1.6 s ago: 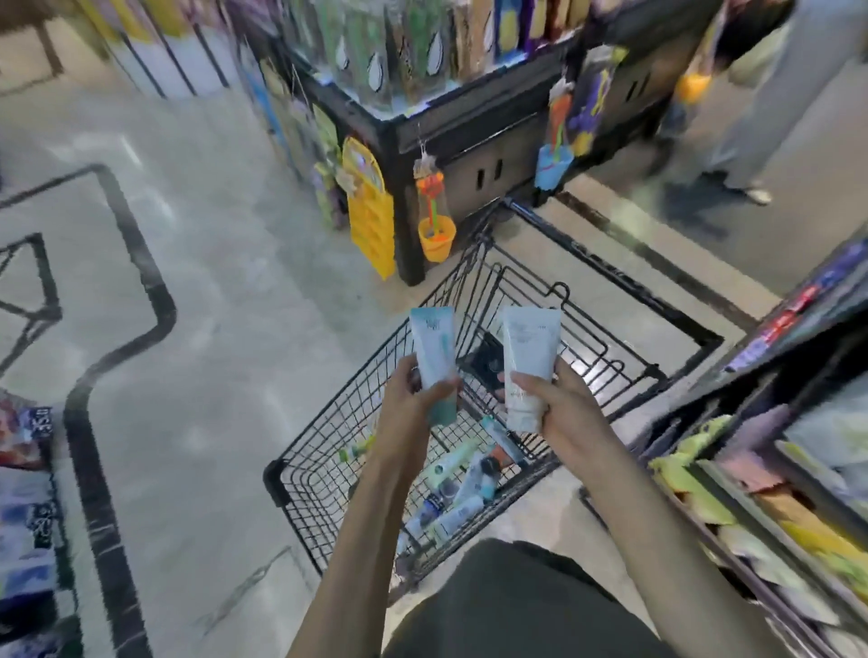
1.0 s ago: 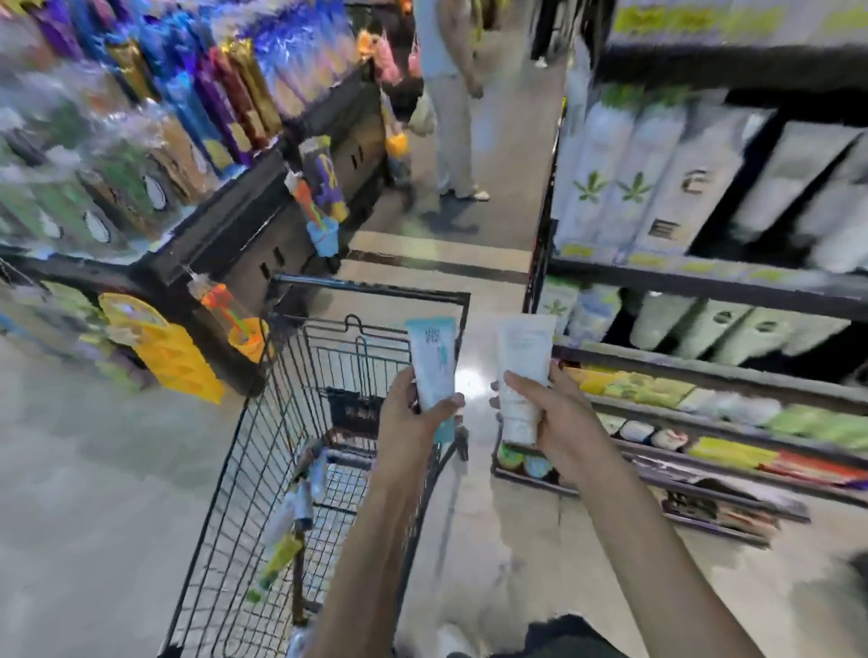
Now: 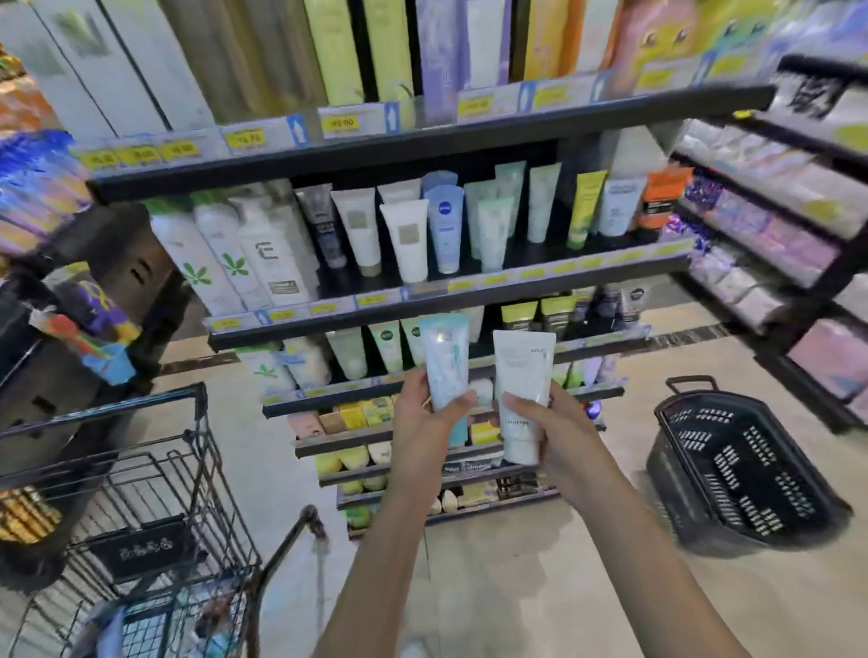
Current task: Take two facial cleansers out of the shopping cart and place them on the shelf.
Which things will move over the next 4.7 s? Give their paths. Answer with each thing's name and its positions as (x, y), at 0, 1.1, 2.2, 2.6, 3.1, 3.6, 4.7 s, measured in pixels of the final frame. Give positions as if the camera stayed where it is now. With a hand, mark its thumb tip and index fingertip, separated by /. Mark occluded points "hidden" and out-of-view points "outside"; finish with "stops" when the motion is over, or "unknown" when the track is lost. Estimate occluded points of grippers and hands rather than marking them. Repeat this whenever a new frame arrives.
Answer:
light blue cleanser tube with teal cap: (446, 372) (530, 262) (503, 229) (491, 220) stops
large white cleanser tube: (522, 393) (619, 273) (640, 245) (645, 253) (656, 255) (651, 261) (674, 280)
left hand: (477, 396)/(452, 363) (574, 260)/(544, 242) (542, 234)/(522, 228) (532, 225)/(496, 219) (530, 225)/(500, 223) (534, 225)/(503, 228) (525, 233)/(509, 234)
right hand: (502, 399)/(506, 375) (607, 276)/(604, 260) (634, 250)/(618, 237) (636, 258)/(625, 245) (651, 261)/(635, 247) (644, 267)/(631, 249) (667, 285)/(648, 274)

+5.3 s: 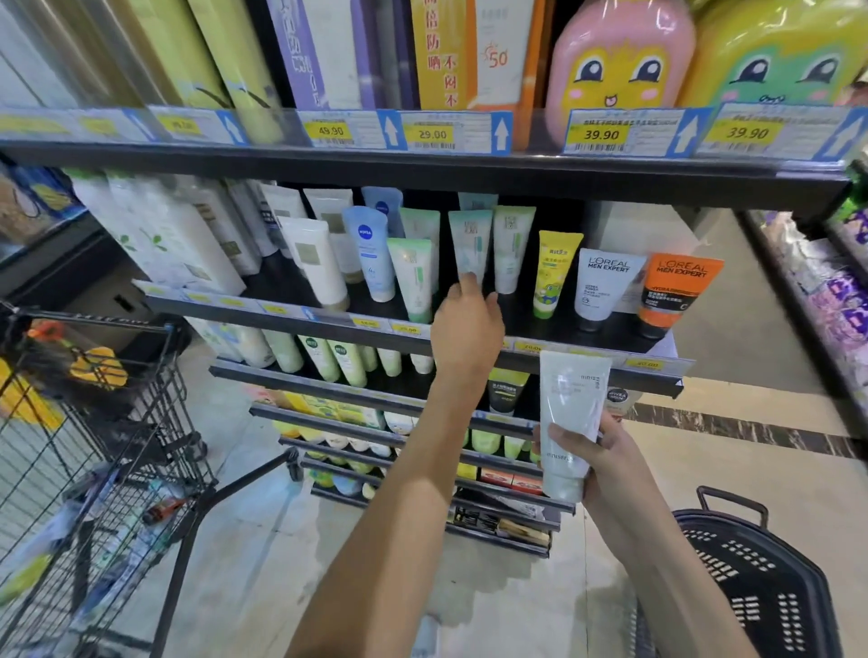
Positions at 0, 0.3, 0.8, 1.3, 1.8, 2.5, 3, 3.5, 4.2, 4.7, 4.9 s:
light blue cleanser tube with teal cap: (471, 248) (486, 264) stops
large white cleanser tube: (571, 423) (515, 432) (417, 438) (386, 399) (394, 370) (397, 368) (401, 368) (402, 367) (388, 373) stops
left hand: (489, 293)/(470, 284) (432, 361)/(423, 355) (387, 401)/(388, 378) (370, 407)/(377, 396) (368, 410)/(376, 401) (365, 407)/(374, 401) (363, 408)/(373, 403) (363, 409)/(374, 403) (354, 427)/(367, 397) (242, 461)/(241, 439) (161, 494)/(165, 476)
right hand: (551, 434)/(553, 398) (503, 441)/(512, 406) (417, 450)/(437, 425) (382, 405)/(405, 385) (390, 374)/(412, 356) (386, 371)/(420, 373) (395, 373)/(421, 375) (394, 373)/(419, 376) (388, 403)/(412, 394) (270, 470)/(292, 435) (210, 503)/(228, 468)

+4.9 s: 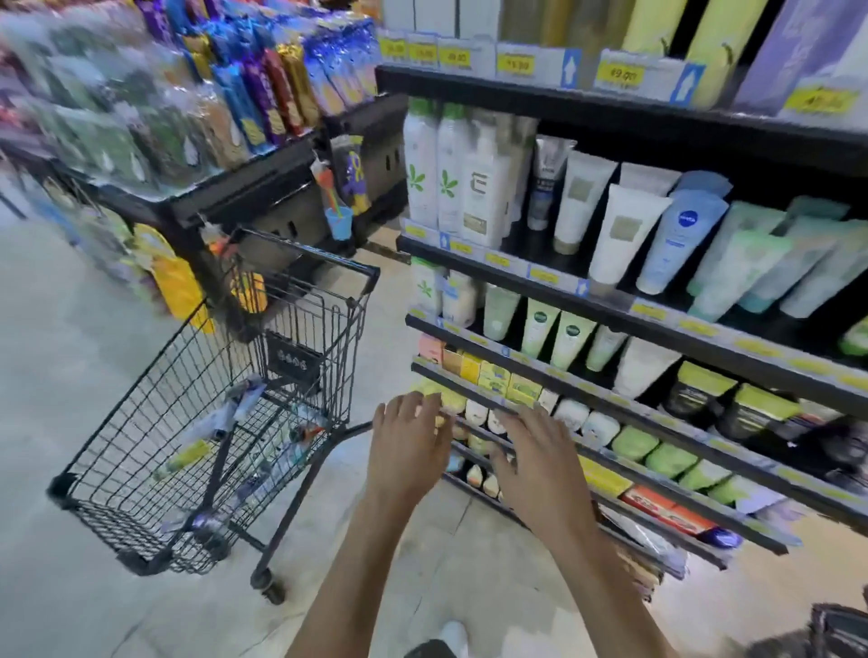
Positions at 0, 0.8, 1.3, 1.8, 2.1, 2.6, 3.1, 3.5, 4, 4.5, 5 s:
silver and blue men's cleanser tube: hidden hidden hidden (254, 479) (254, 479) (254, 479) (253, 479) (236, 471) (159, 382) (166, 282) (299, 268)
green cleanser tube with round dark logo: (265, 447) (265, 447) (265, 447) (265, 447) (265, 447) (265, 447) (261, 452) (240, 432) (207, 344) (228, 269) (353, 285)
left hand: (445, 422)/(436, 406) (239, 563)/(218, 546) (156, 530)/(140, 518) (159, 478)/(148, 470) (176, 459)/(168, 457) (213, 476)/(214, 473) (238, 495)/(234, 492) (228, 482)/(223, 485) (164, 397)/(154, 391) (169, 295)/(161, 284) (290, 300)/(285, 268)
right hand: (492, 443)/(498, 415) (315, 512)/(318, 484) (210, 475)/(216, 452) (206, 427)/(213, 414) (207, 405)/(209, 398) (235, 435)/(229, 428) (269, 442)/(259, 442) (236, 440)/(244, 428) (192, 352)/(201, 344) (204, 283)/(226, 262) (323, 290)/(353, 272)

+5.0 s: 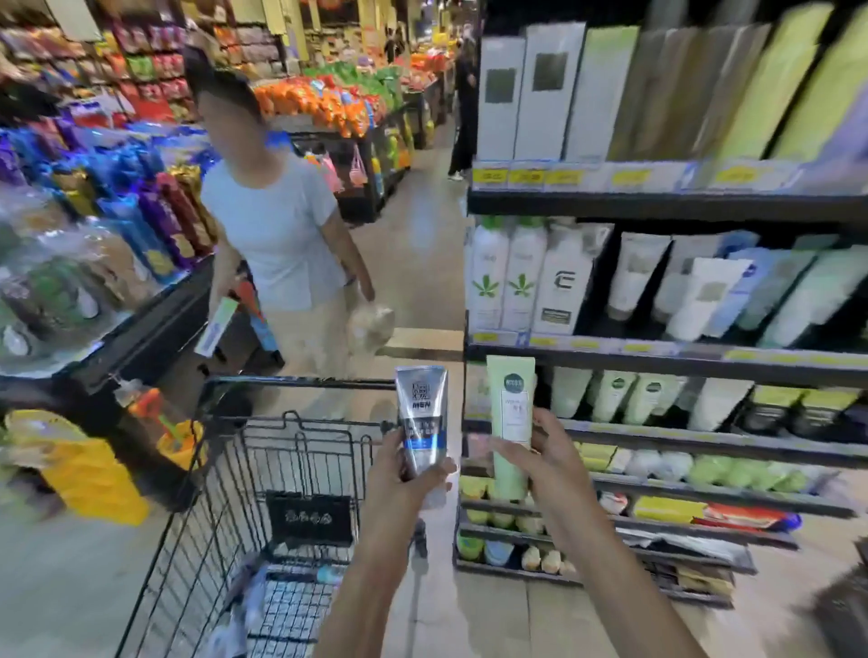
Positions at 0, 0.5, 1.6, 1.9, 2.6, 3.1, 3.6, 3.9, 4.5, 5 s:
silver and blue men's cleanser tube: (422, 421) (607, 374) (603, 276) (595, 280) (573, 279) (564, 273) (561, 274) (566, 273) (573, 284) (573, 284)
green cleanser tube with round dark logo: (511, 423) (731, 413) (787, 378) (788, 376) (783, 368) (805, 375) (819, 387) (826, 395) (759, 417) (714, 419)
left hand: (452, 468)/(427, 430) (671, 422)/(626, 377) (650, 303)/(617, 291) (631, 309)/(609, 301) (610, 302)/(586, 294) (606, 297)/(583, 294) (609, 304)/(586, 303) (616, 302)/(595, 302) (623, 421)/(611, 417) (592, 437)/(592, 428)
right hand: (491, 442)/(508, 409) (704, 427)/(720, 396) (764, 393)/(775, 364) (766, 391)/(774, 363) (764, 386)/(769, 356) (783, 392)/(790, 361) (797, 405)/(800, 373) (801, 413)/(808, 383) (734, 433)/(752, 413) (687, 430)/(711, 419)

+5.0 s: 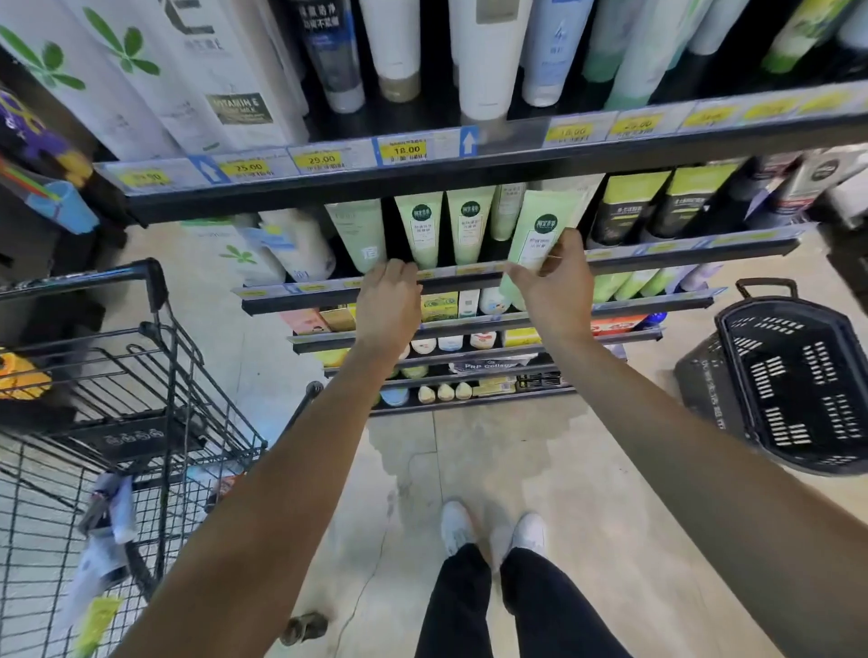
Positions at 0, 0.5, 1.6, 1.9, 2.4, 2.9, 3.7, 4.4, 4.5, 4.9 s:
green cleanser tube with round dark logo: (536, 244) (524, 215) (512, 214) stops
left hand: (407, 291)/(407, 278) (403, 300)/(411, 284) (403, 294)/(411, 279) (402, 298)/(411, 281) (398, 324)/(380, 291) (230, 537)/(200, 519) outside outside (102, 647)/(101, 639) (188, 595)/(184, 581)
right hand: (506, 264)/(536, 242) (500, 234)/(526, 223) (494, 236)/(515, 234) (499, 241)/(515, 236) (482, 311)/(490, 284) (321, 478)/(311, 429) outside (54, 562)/(54, 544) (73, 549)/(76, 534) (177, 521)/(166, 516)

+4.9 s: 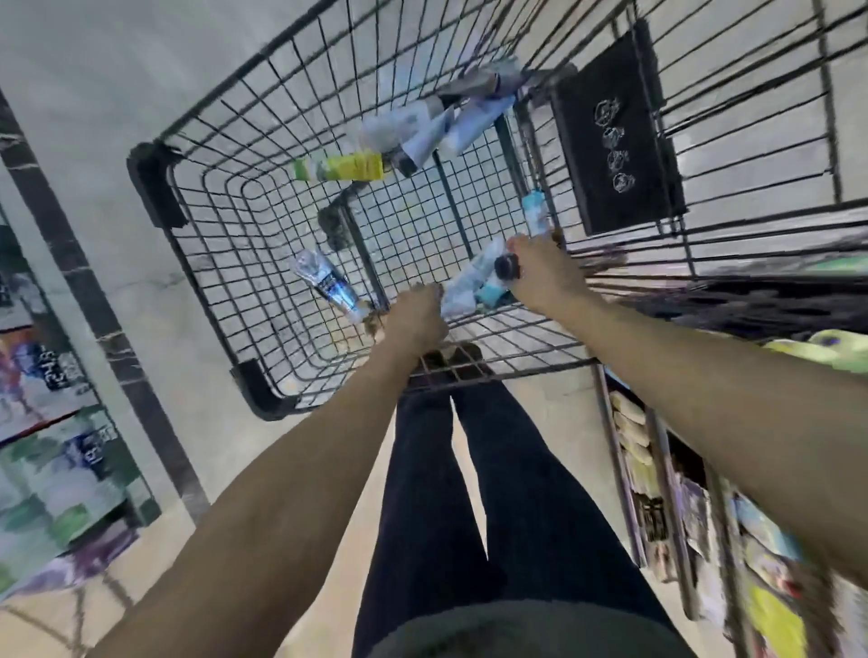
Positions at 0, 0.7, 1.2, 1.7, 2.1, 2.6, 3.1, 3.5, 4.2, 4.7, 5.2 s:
white and pale green cleanser tube: (457, 301) (451, 297) (413, 243) (395, 261) (473, 346) outside outside outside outside outside outside
orange and black L'Oreal cleanser tube: (515, 267) (505, 251) (475, 249) (551, 272) (732, 316) outside outside outside outside outside outside
left hand: (433, 322)/(438, 296) (437, 307)/(439, 295) (417, 264)/(409, 233) (417, 369)/(414, 259) (513, 420)/(486, 342) outside/(719, 579) outside outside outside outside outside
right hand: (513, 282)/(512, 258) (500, 269)/(504, 242) (493, 224)/(481, 224) (552, 254)/(528, 235) (741, 400)/(819, 351) outside outside outside outside outside outside

